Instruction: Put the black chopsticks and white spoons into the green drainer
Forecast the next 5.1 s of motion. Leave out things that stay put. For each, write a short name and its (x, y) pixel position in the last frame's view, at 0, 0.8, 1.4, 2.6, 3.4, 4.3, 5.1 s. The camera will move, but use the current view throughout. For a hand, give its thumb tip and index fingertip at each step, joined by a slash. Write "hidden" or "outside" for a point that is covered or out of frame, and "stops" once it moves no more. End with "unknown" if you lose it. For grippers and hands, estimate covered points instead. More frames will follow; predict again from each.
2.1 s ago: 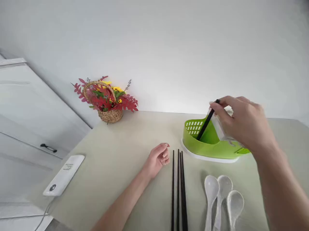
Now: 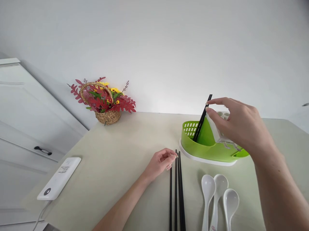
pair of black chopsticks: (173, 191) (174, 192) (168, 194) (141, 159) (155, 157) (164, 164) (172, 164)
left hand: (176, 156)/(177, 159) (181, 167)/(175, 163) (175, 168)/(171, 160) (151, 151)/(150, 152) (161, 152)/(161, 156) (158, 167)/(163, 181) (173, 168)/(178, 182)
right hand: (209, 111)/(206, 106) (196, 124)/(189, 126) (197, 139)/(189, 138) (196, 143)/(189, 143) (188, 143)/(182, 141) (158, 163)/(171, 177) (166, 150)/(182, 164)

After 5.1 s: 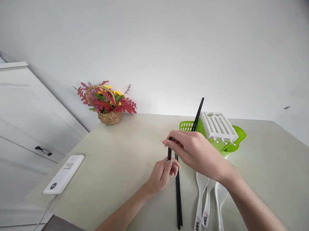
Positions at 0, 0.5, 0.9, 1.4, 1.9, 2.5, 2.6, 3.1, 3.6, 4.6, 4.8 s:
pair of black chopsticks: (169, 154) (193, 136) (226, 109) (225, 112) (210, 121) (201, 123) (189, 120) stops
pair of black chopsticks: (178, 190) (178, 190) (178, 190) (178, 190) (178, 190) (178, 190) (178, 190) (178, 190) (178, 190) (152, 151) (155, 149)
left hand: (171, 160)/(175, 173) (174, 158)/(181, 166) (177, 159)/(180, 168) (180, 162)/(182, 171) (182, 165)/(183, 173) (182, 166)/(182, 175) (182, 167)/(183, 175) (182, 167)/(183, 175) (182, 171)/(175, 171) (156, 147)/(158, 151) (158, 150)/(158, 156)
right hand: (165, 140)/(178, 152) (202, 116)/(203, 128) (251, 93)/(239, 103) (260, 90)/(242, 105) (220, 103)/(216, 114) (204, 112)/(205, 115) (204, 112)/(206, 109) (203, 114)/(201, 113) (196, 119)/(193, 119) (189, 125)/(187, 128) (181, 130)/(180, 134)

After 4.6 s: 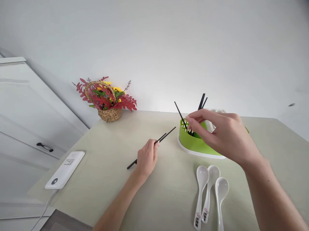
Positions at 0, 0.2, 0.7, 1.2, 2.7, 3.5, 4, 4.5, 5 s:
pair of black chopsticks: (152, 148) (154, 146) (162, 152) (167, 146) (200, 114) (198, 119) (194, 117) hidden hidden
left hand: (156, 144)/(158, 148) (157, 147)/(157, 153) (159, 156)/(163, 164) (168, 155)/(168, 164) (177, 161)/(177, 161) (177, 162)/(177, 162) (177, 162)/(177, 163) (177, 162)/(177, 163) (181, 166)/(180, 169)
right hand: (190, 121)/(188, 124) (182, 126)/(181, 131) (158, 152)/(158, 161) (163, 145)/(169, 155) (209, 105)/(210, 115) (202, 109)/(208, 120) (199, 112)/(200, 104) (201, 112)/(198, 109) (194, 121)/(189, 121)

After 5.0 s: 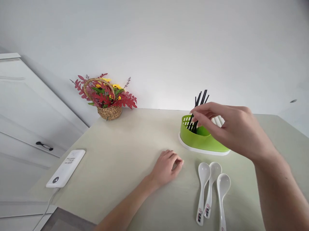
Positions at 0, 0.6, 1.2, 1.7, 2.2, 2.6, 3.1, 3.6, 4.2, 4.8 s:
white soup spoon: (202, 189) (202, 189) (187, 172) (192, 174) (185, 163) (184, 164) (185, 144) (203, 110) (186, 120) (186, 121)
left hand: (182, 163)/(181, 166) (207, 202)/(192, 190) (184, 178)/(182, 175) (189, 179)/(185, 181) (187, 172)/(183, 176) (185, 173)/(182, 177) (169, 150)/(177, 157) (159, 140)/(163, 146) (161, 141)/(162, 147) (161, 142)/(162, 147)
right hand: (197, 117)/(192, 117) (193, 129)/(189, 131) (195, 129)/(188, 132) (196, 129)/(189, 133) (194, 137)/(184, 122) (181, 155)/(173, 141) (181, 139)/(173, 127) (201, 108)/(199, 93) (187, 122)/(183, 117) (190, 125)/(183, 117)

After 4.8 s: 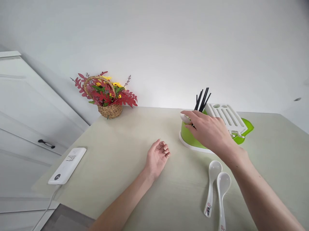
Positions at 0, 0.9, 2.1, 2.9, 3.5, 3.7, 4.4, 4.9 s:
white soup spoon: (212, 184) (212, 184) (210, 166) (184, 147) (210, 111) (214, 108) (189, 125) (188, 126)
left hand: (161, 140)/(162, 145) (206, 188)/(194, 188) (198, 177)/(196, 184) (181, 167)/(182, 170) (181, 162)/(183, 162) (184, 164)/(187, 164) (188, 167)/(191, 174) (189, 168)/(191, 175)
right hand: (191, 123)/(183, 115) (187, 127)/(181, 129) (204, 109)/(201, 110) (179, 137)/(172, 128) (212, 101)/(206, 88) (211, 103)/(209, 84) (188, 128)/(185, 126) (191, 127)/(186, 127)

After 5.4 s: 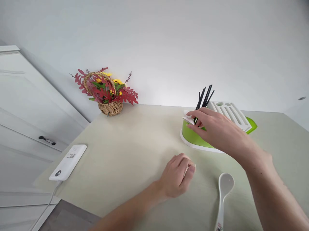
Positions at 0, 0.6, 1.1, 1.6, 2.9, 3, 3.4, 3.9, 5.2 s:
white soup spoon: (223, 198) (223, 198) (223, 198) (220, 185) (192, 136) (202, 119) (209, 108) (195, 123) hidden
left hand: (192, 168)/(194, 175) (192, 169)/(194, 175) outside/(206, 205) (210, 196)/(200, 194) (187, 171)/(188, 169) (187, 169)/(188, 167) (201, 182)/(203, 179) (206, 188)/(207, 186) (211, 193)/(209, 190)
right hand: (192, 122)/(187, 118) (195, 119)/(191, 117) (196, 114)/(192, 116) (194, 117)/(190, 119) (197, 130)/(182, 115) (210, 111)/(197, 95) (208, 107)/(200, 90) (195, 127)/(184, 118) unknown

